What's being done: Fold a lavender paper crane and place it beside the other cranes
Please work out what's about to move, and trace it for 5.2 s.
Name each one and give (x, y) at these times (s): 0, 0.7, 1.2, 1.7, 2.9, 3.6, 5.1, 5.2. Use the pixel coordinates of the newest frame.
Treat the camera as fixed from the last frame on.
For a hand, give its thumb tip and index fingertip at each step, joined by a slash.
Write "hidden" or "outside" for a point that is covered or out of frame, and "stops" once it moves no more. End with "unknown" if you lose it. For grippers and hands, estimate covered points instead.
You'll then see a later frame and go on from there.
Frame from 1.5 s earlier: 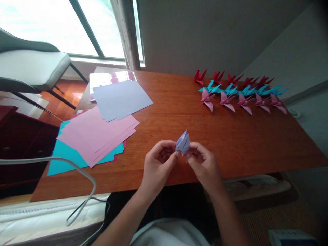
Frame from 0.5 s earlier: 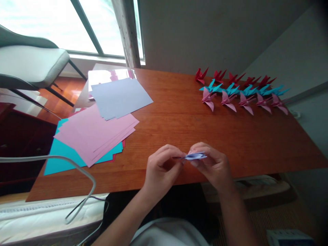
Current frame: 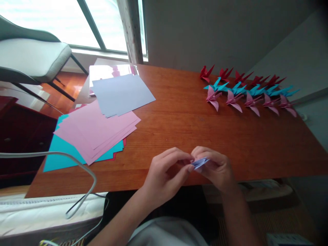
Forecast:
lavender paper crane: (200, 163) (195, 162) (190, 161) (191, 164) (186, 152) (191, 160) (202, 170) (198, 169)
left hand: (193, 168)/(196, 165) (190, 163)/(195, 167) (192, 162)/(192, 168) (190, 165)/(190, 169) (188, 162)/(190, 163) (191, 167)/(191, 169) (189, 174)/(200, 172) (193, 175)/(198, 177)
right hand: (193, 169)/(194, 167) (189, 171)/(189, 172) (186, 170)/(187, 171) (185, 170)/(187, 173) (187, 163)/(184, 158) (201, 159)/(196, 161) (206, 172)/(204, 170) (206, 168)/(203, 168)

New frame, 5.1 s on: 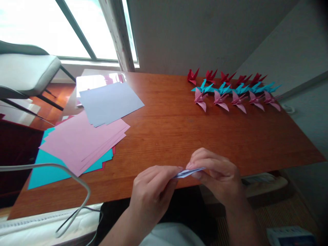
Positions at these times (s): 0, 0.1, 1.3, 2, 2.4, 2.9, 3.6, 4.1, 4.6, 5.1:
lavender paper crane: (188, 172) (184, 172) (181, 167) (177, 165) (177, 169) (177, 170) (176, 170) (177, 171) (178, 178) (174, 158)
left hand: (176, 177)/(187, 174) (181, 179)/(186, 180) (177, 166)/(180, 176) (176, 162)/(173, 172) (178, 165)/(171, 176) (177, 163)/(169, 177) (178, 164)/(169, 178) (180, 171)/(170, 187) (177, 178)/(164, 196) (171, 166)/(171, 171)
right hand: (191, 174)/(188, 173) (192, 170)/(188, 170) (181, 160)/(183, 165) (173, 163)/(177, 167) (175, 164)/(178, 171) (175, 161)/(180, 170) (176, 156)/(182, 172) (176, 156)/(179, 169) (175, 156)/(182, 175) (183, 150)/(180, 151)

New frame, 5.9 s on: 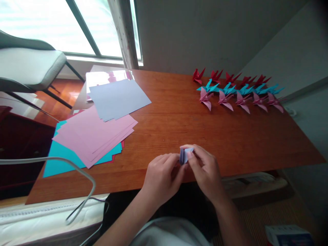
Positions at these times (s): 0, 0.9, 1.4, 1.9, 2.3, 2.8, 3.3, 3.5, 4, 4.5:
lavender paper crane: (185, 155) (181, 157) (179, 158) (177, 153) (177, 151) (177, 151) (183, 155) (179, 154) (184, 160) (187, 169)
left hand: (183, 166)/(181, 167) (177, 159)/(184, 164) (178, 161)/(181, 160) (177, 160)/(181, 159) (178, 157)/(179, 152) (176, 158)/(179, 155) (174, 158)/(176, 166) (171, 155)/(172, 164) (182, 164)/(180, 170) (177, 167)/(174, 179)
right hand: (188, 153)/(180, 151) (187, 157)/(179, 152) (189, 158)/(179, 153) (188, 159)/(179, 154) (185, 164)/(174, 160) (183, 162)/(176, 155) (199, 147)/(198, 145) (191, 153)/(189, 149) (187, 160)/(185, 166) (200, 164)/(195, 172)

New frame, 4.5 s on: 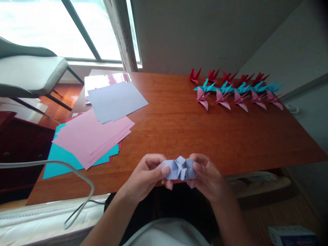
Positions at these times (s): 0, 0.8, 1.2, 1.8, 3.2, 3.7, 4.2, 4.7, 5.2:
lavender paper crane: (180, 169) (183, 175) (184, 170) (181, 152) (176, 106) (180, 115) (185, 111) (178, 105) (176, 105)
left hand: (170, 167)/(168, 179) (175, 172)/(165, 183) (176, 168)/(168, 179) (175, 154)/(169, 164) (172, 107)/(171, 114) (173, 115)/(168, 124) (175, 113)/(173, 121) (167, 106)/(165, 108) (163, 100)/(162, 102)
right hand: (194, 164)/(190, 171) (195, 166)/(196, 175) (196, 163)/(196, 170) (193, 149)/(194, 156) (185, 104)/(184, 112) (190, 111)/(190, 118) (204, 104)/(201, 117) (190, 105)/(191, 103) (194, 105)/(196, 105)

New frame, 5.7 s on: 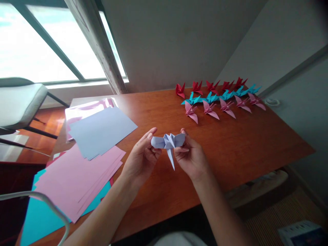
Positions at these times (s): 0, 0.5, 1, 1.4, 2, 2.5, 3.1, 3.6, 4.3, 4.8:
lavender paper crane: (169, 142) (170, 142) (174, 143) (173, 146) (179, 148) (181, 152) (176, 145) (176, 147) (177, 139) (179, 141)
left hand: (155, 136)/(155, 130) (157, 135)/(156, 138) (156, 136)/(154, 135) (155, 140)/(152, 131) (164, 139)/(166, 147) (174, 158)/(170, 164) (168, 144)/(163, 151) (169, 145)/(165, 153) (162, 140)/(163, 148) (163, 145)/(165, 152)
right hand: (181, 132)/(184, 132) (181, 130)/(183, 133) (184, 132)/(188, 135) (182, 137)/(186, 133) (188, 134)/(190, 135) (194, 131)/(196, 131) (193, 137)/(191, 138) (188, 142)/(188, 149) (191, 143)/(192, 145) (193, 143)/(193, 149)

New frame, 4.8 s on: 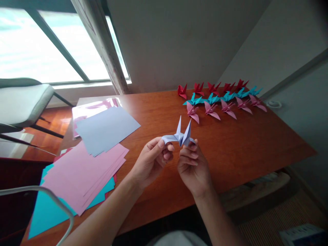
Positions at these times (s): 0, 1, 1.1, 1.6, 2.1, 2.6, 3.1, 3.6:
lavender paper crane: (181, 138) (186, 144) (187, 144) (188, 147) (187, 153) stops
left hand: (166, 141)/(168, 148) (165, 145)/(165, 158) (165, 147)/(167, 157) (176, 152)/(175, 163) (185, 156)/(182, 164) (183, 153)/(179, 159) (184, 156)/(180, 163) (183, 156)/(179, 162)
right hand: (195, 140)/(194, 147) (204, 143)/(202, 150) (202, 143)/(201, 150) (201, 141)/(201, 146) (207, 143)/(202, 148) (193, 146)/(190, 152) (193, 145)/(189, 147) (197, 143)/(193, 146)

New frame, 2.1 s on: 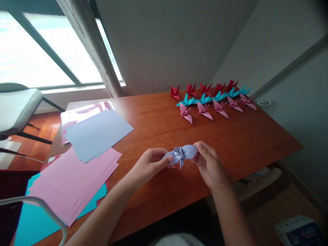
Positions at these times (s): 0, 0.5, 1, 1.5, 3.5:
right hand: (199, 143)/(195, 149) (185, 147)/(183, 154) (186, 146)/(182, 149) (190, 145)/(186, 147) (188, 143)/(187, 146)

